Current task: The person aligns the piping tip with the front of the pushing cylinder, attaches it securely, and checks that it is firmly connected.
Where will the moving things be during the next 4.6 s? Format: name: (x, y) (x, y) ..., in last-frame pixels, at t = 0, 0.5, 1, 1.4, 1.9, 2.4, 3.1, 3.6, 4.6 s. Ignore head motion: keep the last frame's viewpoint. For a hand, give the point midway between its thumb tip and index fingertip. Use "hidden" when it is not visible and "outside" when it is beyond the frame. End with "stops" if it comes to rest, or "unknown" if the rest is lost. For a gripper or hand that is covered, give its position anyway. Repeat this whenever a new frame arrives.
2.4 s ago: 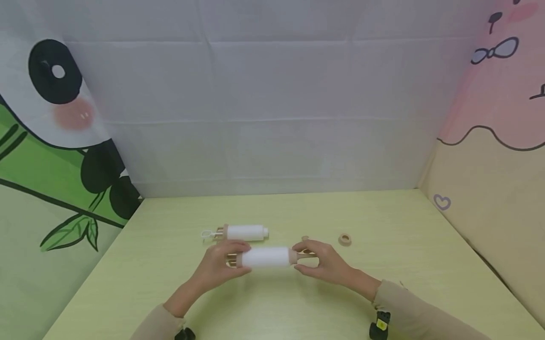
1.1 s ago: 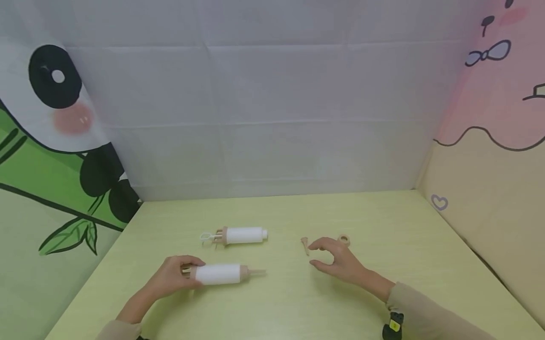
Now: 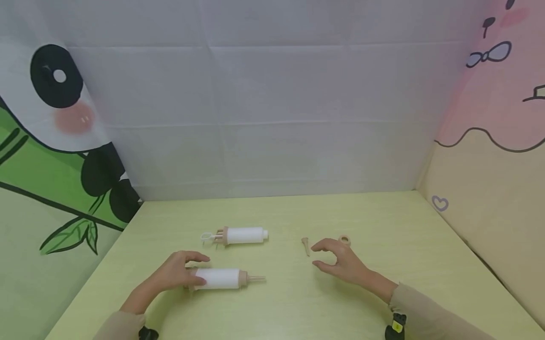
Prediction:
slender beige piping tip: (306, 246) (306, 246) (306, 246) (306, 246) (307, 246) (309, 250) (309, 250) (305, 249) (292, 241)
beige coupler ring: (345, 241) (345, 241) (345, 241) (345, 241) (345, 241) (345, 241) (345, 241) (347, 238) (336, 233)
left hand: (202, 269) (238, 248) (274, 236) (291, 233) (298, 236) (300, 242) (296, 240) (293, 242) (277, 235)
right hand: (306, 257) (311, 250) (323, 241) (328, 237) (331, 236) (332, 236) (334, 235) (334, 237) (321, 233)

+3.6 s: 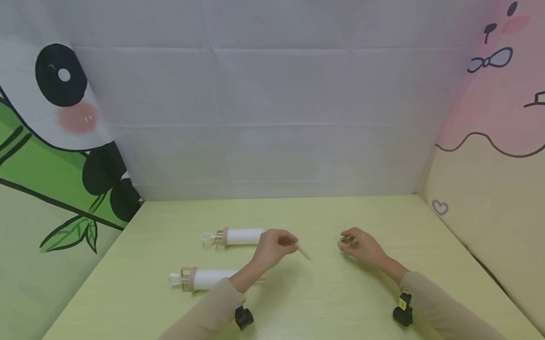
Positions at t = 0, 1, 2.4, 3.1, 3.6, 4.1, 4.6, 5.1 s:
slender beige piping tip: (302, 251) (289, 243) (292, 231) (306, 234) (310, 235) stops
beige coupler ring: (346, 242) (334, 237) (300, 234) (304, 234) stops
left hand: (291, 245) (275, 237) (280, 227) (293, 232) (295, 233) (293, 234) (294, 236) (286, 233)
right hand: (332, 240) (320, 237) (292, 233) stops

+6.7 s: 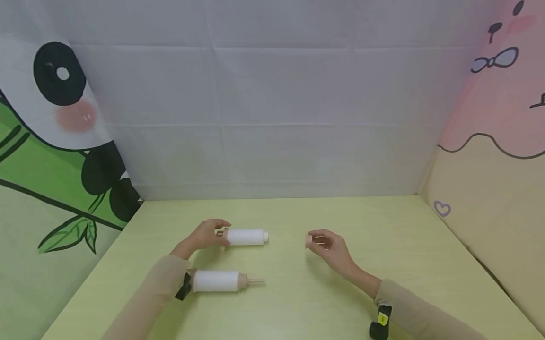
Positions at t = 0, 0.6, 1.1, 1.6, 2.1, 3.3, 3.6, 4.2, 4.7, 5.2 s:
white piping syringe cylinder: (244, 237) (244, 237) (253, 234) (276, 232) (286, 238) stops
left hand: (224, 233) (224, 237) (233, 234) (253, 233) (261, 238) stops

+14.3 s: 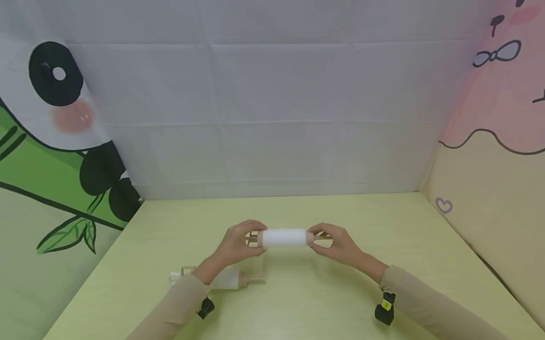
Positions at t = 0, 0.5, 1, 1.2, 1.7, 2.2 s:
white piping syringe cylinder: (283, 238) (283, 238) (280, 238) (274, 236) (248, 237) (233, 241)
slender beige piping tip: (321, 238) (321, 237) (319, 237) (313, 235) (286, 235) (268, 240)
beige coupler ring: (310, 238) (310, 237) (307, 237) (301, 235) (274, 235) (257, 240)
left hand: (259, 239) (258, 241) (255, 239) (250, 238) (226, 238) (211, 240)
right hand: (301, 239) (302, 239) (300, 238) (302, 237) (310, 237) (312, 239)

